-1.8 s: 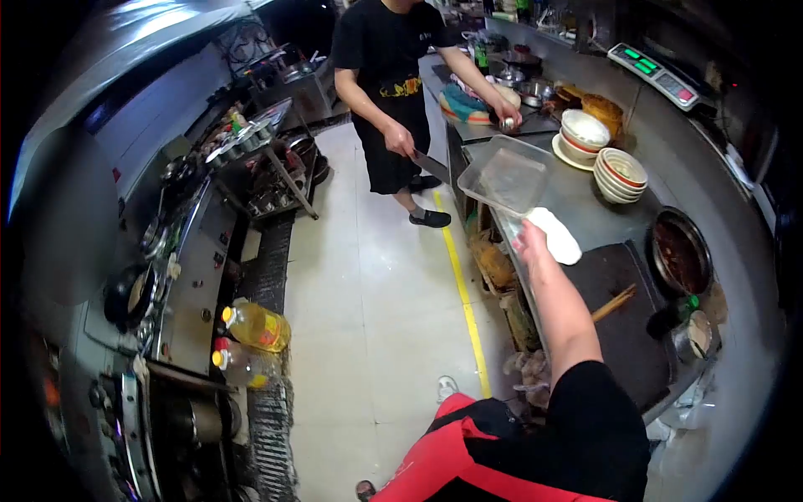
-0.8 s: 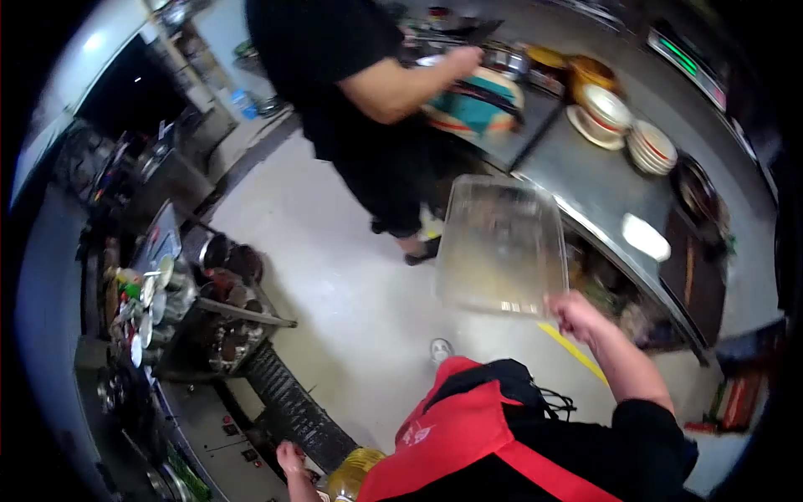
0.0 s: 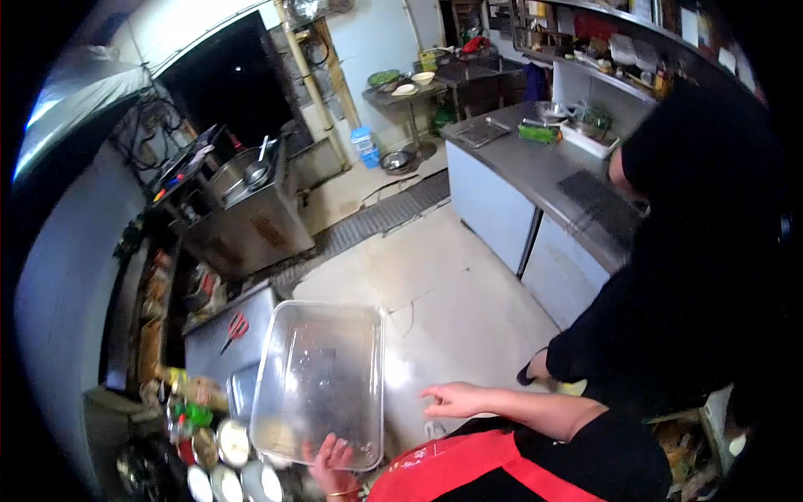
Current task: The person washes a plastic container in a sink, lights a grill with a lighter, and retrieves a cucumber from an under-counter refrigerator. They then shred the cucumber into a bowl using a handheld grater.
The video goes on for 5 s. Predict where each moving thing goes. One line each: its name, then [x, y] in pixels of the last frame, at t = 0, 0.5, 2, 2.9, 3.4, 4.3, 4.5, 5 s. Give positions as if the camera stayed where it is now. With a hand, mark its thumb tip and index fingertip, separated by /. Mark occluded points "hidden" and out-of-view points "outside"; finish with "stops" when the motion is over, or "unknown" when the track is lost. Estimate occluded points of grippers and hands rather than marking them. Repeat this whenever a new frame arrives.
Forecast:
clear plastic container: [320, 383] [313, 196] [406, 77] [461, 69] stops
gray scouring pad: hidden hidden hidden [457, 47] [460, 55] [454, 66] [457, 75] [459, 80]
white faucet knob: hidden hidden [425, 39] [449, 50] stops
left hand: [325, 448]/[306, 437] [300, 238]/[302, 239] [391, 83]/[388, 88] [453, 76]/[448, 78] stops
right hand: [430, 414]/[422, 397] [423, 248]/[423, 252] [438, 115]/[441, 118] [448, 53]/[450, 52] [459, 57]/[458, 56] [456, 70]/[455, 67] [457, 77]/[456, 77] [462, 80]/[462, 81]

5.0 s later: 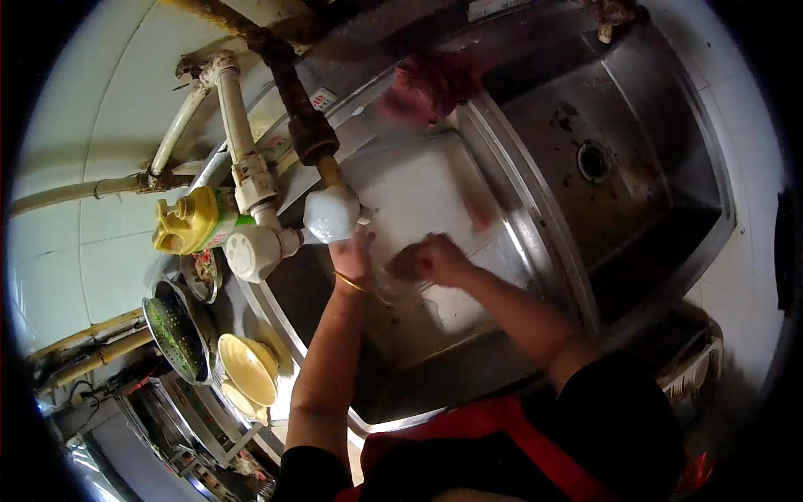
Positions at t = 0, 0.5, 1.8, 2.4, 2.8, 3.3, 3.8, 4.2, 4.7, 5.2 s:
clear plastic container: [417, 213] [422, 209] [420, 258] [409, 234] [401, 232] [405, 231] [389, 235] [357, 297] [386, 349] [406, 442]
gray scouring pad: [404, 264] [413, 220] [451, 187] [412, 167] [452, 174] [459, 223] [318, 277] [461, 136] hidden hidden
white faucet knob: [251, 254] [251, 254] [251, 254] [251, 254] [251, 254] [251, 254] [251, 254] [251, 254] [253, 260] [260, 267]
left hand: [364, 224]/[358, 208] [374, 212]/[367, 205] [314, 299]/[341, 292] [317, 277]/[343, 290] [328, 270]/[346, 272] [322, 265]/[335, 270] [303, 304]/[326, 278] [272, 351]/[291, 336] [276, 394]/[298, 401] [286, 442]/[303, 449]
right hand: [418, 262]/[419, 255] [427, 239]/[416, 212] [431, 205]/[434, 186] [406, 192]/[402, 183] [436, 202]/[433, 188] [448, 238]/[446, 219] [342, 320]/[328, 302] [448, 144]/[461, 123] [271, 273]/[261, 246] [340, 422]/[305, 383]

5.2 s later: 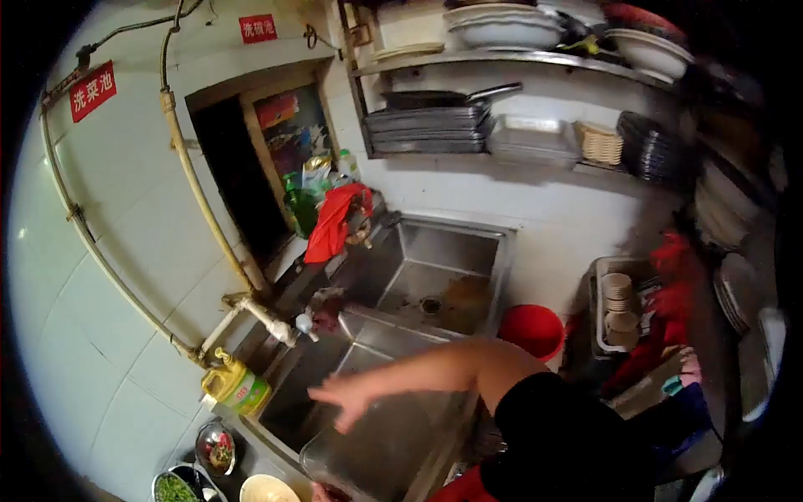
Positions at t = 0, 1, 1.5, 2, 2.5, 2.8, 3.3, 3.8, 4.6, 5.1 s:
clear plastic container: [386, 420] [549, 117] hidden hidden hidden hidden hidden hidden hidden hidden
left hand: [310, 479]/[330, 492] [417, 460]/[388, 457] outside unknown
right hand: [338, 419]/[308, 381] [556, 145]/[567, 112] [477, 321]/[472, 309] outside unknown

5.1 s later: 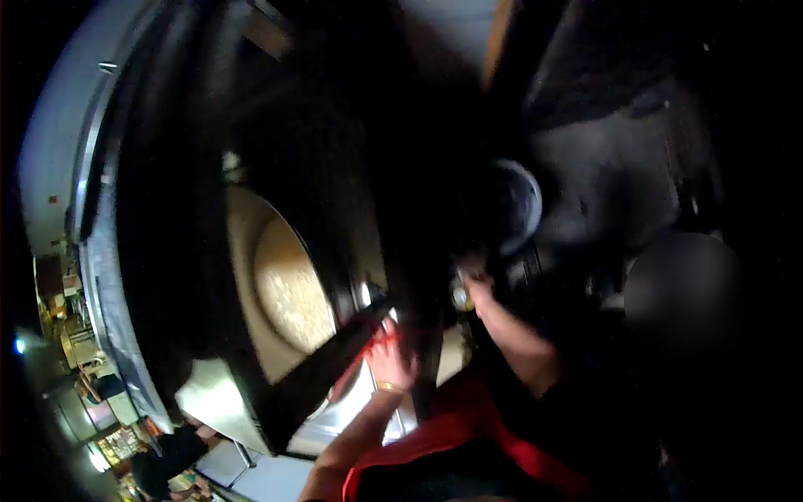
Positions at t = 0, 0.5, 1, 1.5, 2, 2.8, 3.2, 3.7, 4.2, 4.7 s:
left hand: [414, 355]/[387, 322] [419, 354]/[393, 321] [403, 356]/[378, 321] [415, 364]/[379, 326] [409, 364]/[394, 333] [386, 449]/[378, 443] outside/[312, 501] [305, 501]/[296, 500] [239, 472]/[239, 468] [156, 395]/[156, 389]
right hand: [464, 272]/[466, 270] [491, 246]/[501, 249] outside outside outside [498, 420]/[511, 415] [346, 496]/[358, 493] [239, 480]/[223, 480] [184, 449]/[177, 449] [119, 370]/[113, 367]

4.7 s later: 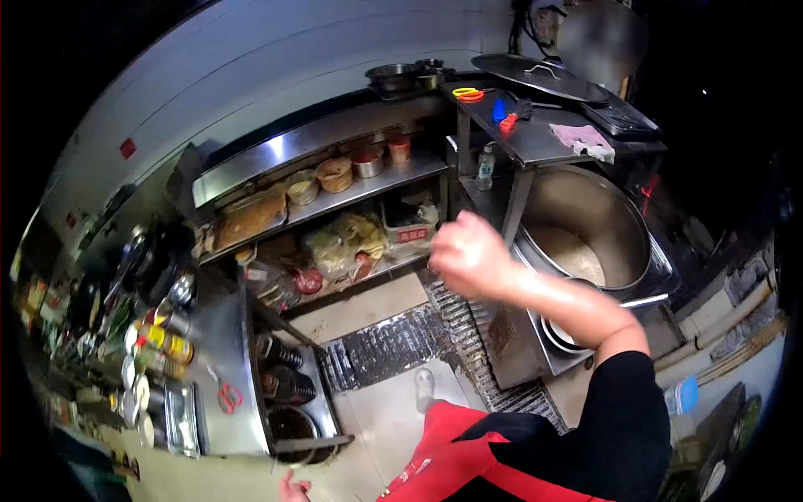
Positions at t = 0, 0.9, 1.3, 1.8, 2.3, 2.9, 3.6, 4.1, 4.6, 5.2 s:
blue long-neck lighter: [499, 109] [514, 101] [430, 123] [282, 131] [263, 135] [260, 136] [262, 135] [260, 121] [222, 151] [221, 146]
left hand: [299, 483]/[295, 473] [250, 209]/[251, 207] [247, 191]/[251, 188] [258, 204]/[259, 198] [251, 202]/[260, 196] [263, 197]/[264, 193] [255, 191]/[254, 190] [246, 199]/[252, 196] [239, 214]/[247, 208] [236, 213]/[243, 208]
right hand: [450, 272]/[439, 260] [506, 87]/[509, 100] [423, 111]/[424, 115] [276, 127]/[282, 127] [258, 133]/[269, 131] [257, 133]/[265, 132] [258, 133]/[269, 131] [257, 117]/[265, 118] [221, 150]/[230, 147] [218, 147]/[229, 145]

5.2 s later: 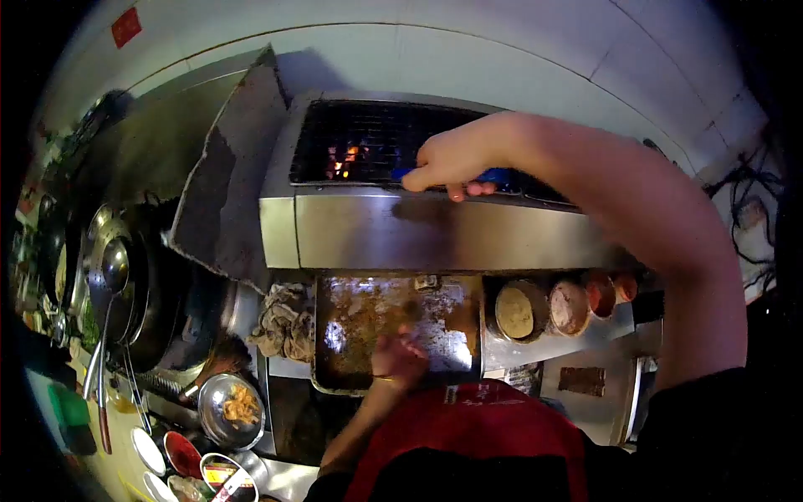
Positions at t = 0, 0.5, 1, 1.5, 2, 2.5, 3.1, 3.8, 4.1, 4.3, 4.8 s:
blue long-neck lighter: [414, 176] [677, 269] [720, 369] hidden hidden hidden hidden hidden hidden hidden hidden
left hand: [383, 334]/[400, 328] [424, 320]/[432, 319] [509, 350]/[515, 348] [527, 473]/[553, 443] outside outside outside unknown
right hand: [413, 188]/[443, 191] [677, 292]/[680, 276] [715, 379]/[724, 373] [547, 475]/[538, 472] outside outside unknown

